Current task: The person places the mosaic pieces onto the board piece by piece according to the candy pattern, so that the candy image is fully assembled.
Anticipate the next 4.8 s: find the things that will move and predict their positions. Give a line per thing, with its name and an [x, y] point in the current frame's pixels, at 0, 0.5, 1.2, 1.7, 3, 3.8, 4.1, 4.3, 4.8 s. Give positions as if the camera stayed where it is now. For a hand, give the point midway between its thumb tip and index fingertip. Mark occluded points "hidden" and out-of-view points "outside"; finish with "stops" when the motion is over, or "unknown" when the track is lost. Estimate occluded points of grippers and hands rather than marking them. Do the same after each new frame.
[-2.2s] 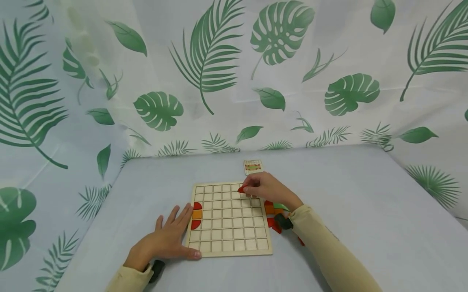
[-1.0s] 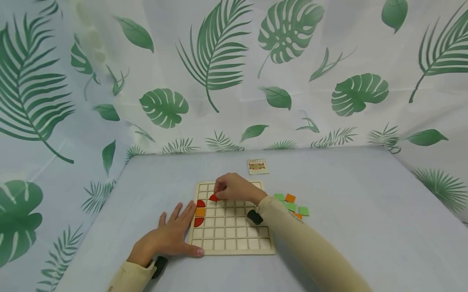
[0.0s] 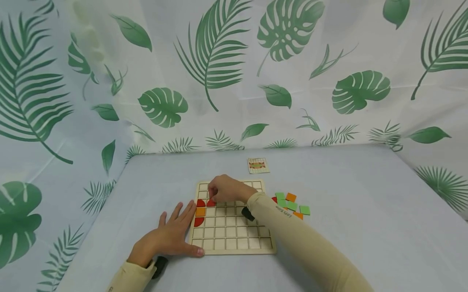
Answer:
green square tile: [280, 195] [280, 195] [280, 195] [280, 195] [280, 195] [280, 195] [280, 195] [280, 193] [270, 188]
right hand: [221, 199] [220, 199] [220, 199] [242, 188] [289, 183] [287, 196] [288, 195] [288, 191] [280, 186]

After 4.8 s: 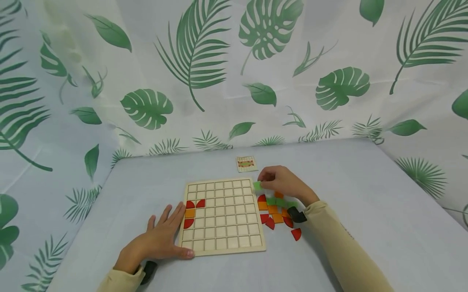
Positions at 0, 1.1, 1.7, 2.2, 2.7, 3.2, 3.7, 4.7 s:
green square tile: [258, 186] [234, 189] [208, 196] [199, 204] [199, 211] stops
right hand: [268, 184] [244, 188] [219, 193] [210, 202] [210, 207] [212, 207] [210, 207] [247, 194]

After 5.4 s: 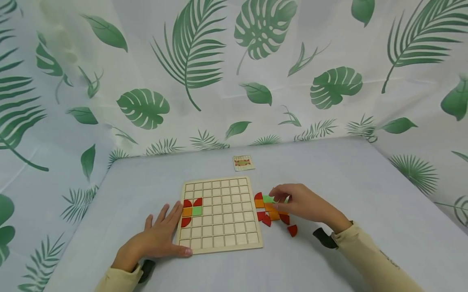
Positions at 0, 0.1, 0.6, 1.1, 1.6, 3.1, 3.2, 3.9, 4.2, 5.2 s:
red quarter-circle tile: [284, 218] [284, 218] [284, 219] [284, 219] [284, 219] [222, 212] [218, 212] [202, 214] [198, 216] [197, 220]
right hand: [278, 202] [283, 205] [291, 220] [292, 221] [291, 220] [231, 211] [227, 211] [212, 211] [207, 212] [208, 214]

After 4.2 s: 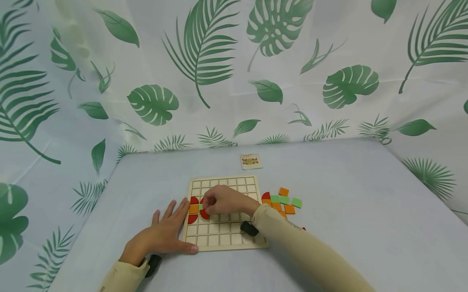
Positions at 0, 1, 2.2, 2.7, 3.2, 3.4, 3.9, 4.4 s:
right hand: [214, 211] [215, 213] [247, 186] [268, 178] [282, 182] [285, 186] [291, 192] [291, 192]

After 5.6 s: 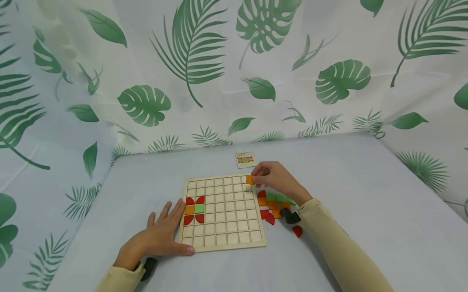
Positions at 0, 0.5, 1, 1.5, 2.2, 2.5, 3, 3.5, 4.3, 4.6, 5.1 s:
orange square tile: [250, 179] [229, 180] [213, 185] [209, 197] stops
right hand: [260, 179] [239, 180] [223, 184] [219, 194] [219, 197] [219, 197] [219, 193] [247, 177] [282, 176] [293, 187] [299, 201]

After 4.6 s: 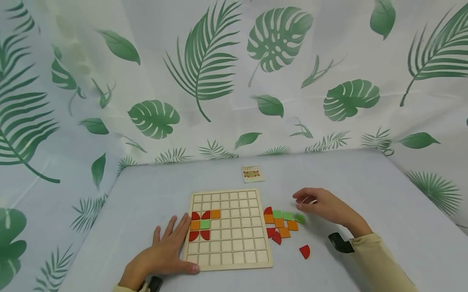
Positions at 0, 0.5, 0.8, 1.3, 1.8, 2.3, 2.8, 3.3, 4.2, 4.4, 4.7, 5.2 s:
green square tile: [300, 218] [300, 218] [300, 217] [300, 216] [299, 212] [295, 208] [269, 203] [243, 206] [216, 219] [216, 220] [215, 222] [214, 223]
right hand: [300, 203] [307, 218] [307, 219] [306, 218] [306, 210] [303, 207] [278, 202] [253, 203] [228, 217] stops

